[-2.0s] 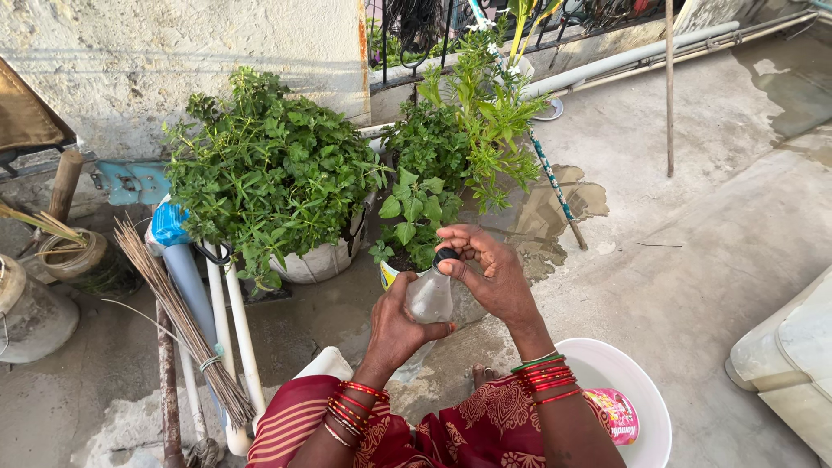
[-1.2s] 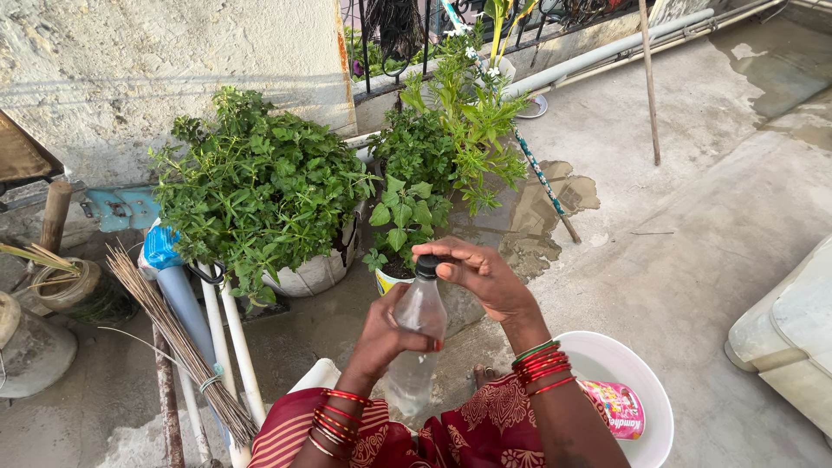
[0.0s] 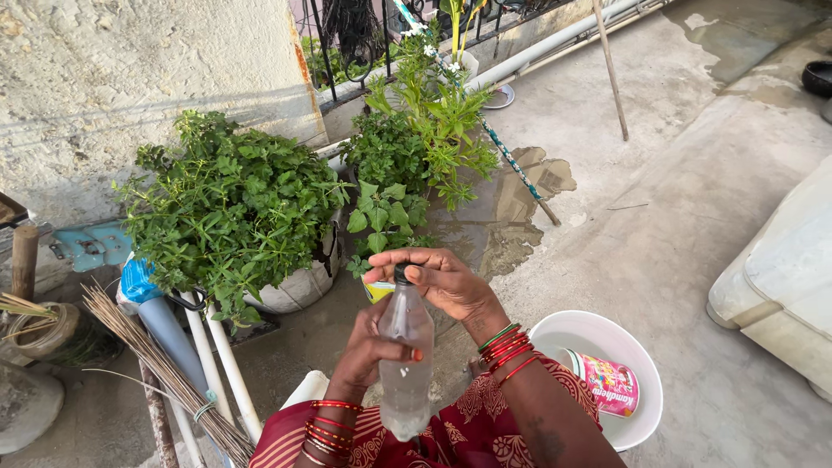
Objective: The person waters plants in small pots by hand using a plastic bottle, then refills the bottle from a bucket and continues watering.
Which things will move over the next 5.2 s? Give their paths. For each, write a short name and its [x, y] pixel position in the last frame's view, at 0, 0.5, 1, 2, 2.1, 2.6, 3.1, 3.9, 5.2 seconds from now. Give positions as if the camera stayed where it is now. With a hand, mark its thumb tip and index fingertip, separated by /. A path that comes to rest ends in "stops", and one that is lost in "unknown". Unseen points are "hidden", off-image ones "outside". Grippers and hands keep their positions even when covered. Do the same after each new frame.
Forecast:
clear plastic bottle with black cap: [406, 354] [392, 336] [394, 342] [402, 291] [425, 270] [479, 144] [484, 154] [487, 157] [485, 148]
left hand: [409, 352]/[417, 304] [419, 335]/[392, 300] [415, 338]/[395, 305] [404, 257]/[394, 244] [418, 243]/[415, 232] [471, 153]/[477, 160] [477, 161]/[480, 170] [479, 164]/[482, 169] [478, 153]/[474, 139]
right hand: [409, 271]/[379, 259] [393, 268]/[381, 260] [384, 269]/[373, 261] [397, 350]/[416, 284] [423, 315]/[433, 261] [472, 169]/[473, 156] [478, 175]/[475, 166] [478, 178]/[483, 163] [478, 164]/[483, 149]

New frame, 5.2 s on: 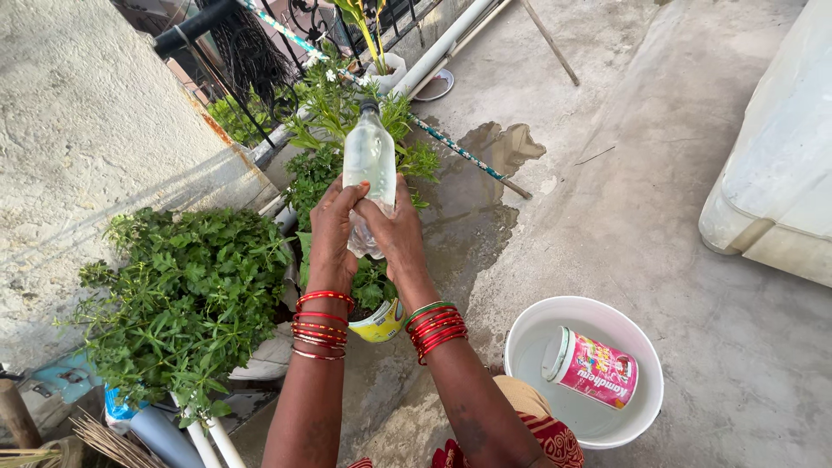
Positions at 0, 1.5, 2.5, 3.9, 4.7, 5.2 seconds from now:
clear plastic bottle with black cap: [369, 179] [373, 174] [363, 125] [377, 158] [425, 48] [422, 75]
left hand: [361, 188]/[361, 170] [364, 178]/[371, 167] [365, 132]/[362, 130] [364, 325]/[341, 283] [393, 387]/[392, 361] [385, 396]/[387, 371]
right hand: [359, 202]/[370, 180] [363, 194]/[381, 166] [356, 142]/[386, 119] [373, 191]/[401, 158] [427, 78]/[447, 32] [416, 96]/[449, 70]

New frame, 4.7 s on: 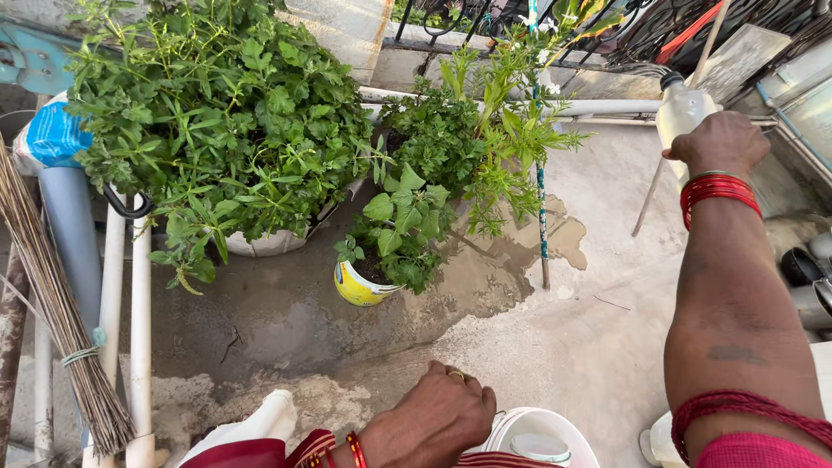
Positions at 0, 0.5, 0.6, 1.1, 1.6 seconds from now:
clear plastic bottle with black cap: [690, 130] [672, 151] [674, 152] [778, 89] [747, 109]
left hand: [460, 423]/[471, 393] [447, 427]/[463, 402] [445, 430]/[462, 404] [441, 432]/[466, 394] [451, 426]/[469, 386]
right hand: [662, 154]/[721, 138] [650, 162]/[694, 169] [653, 164]/[703, 167] [746, 118]/[826, 87] [717, 113]/[765, 122]

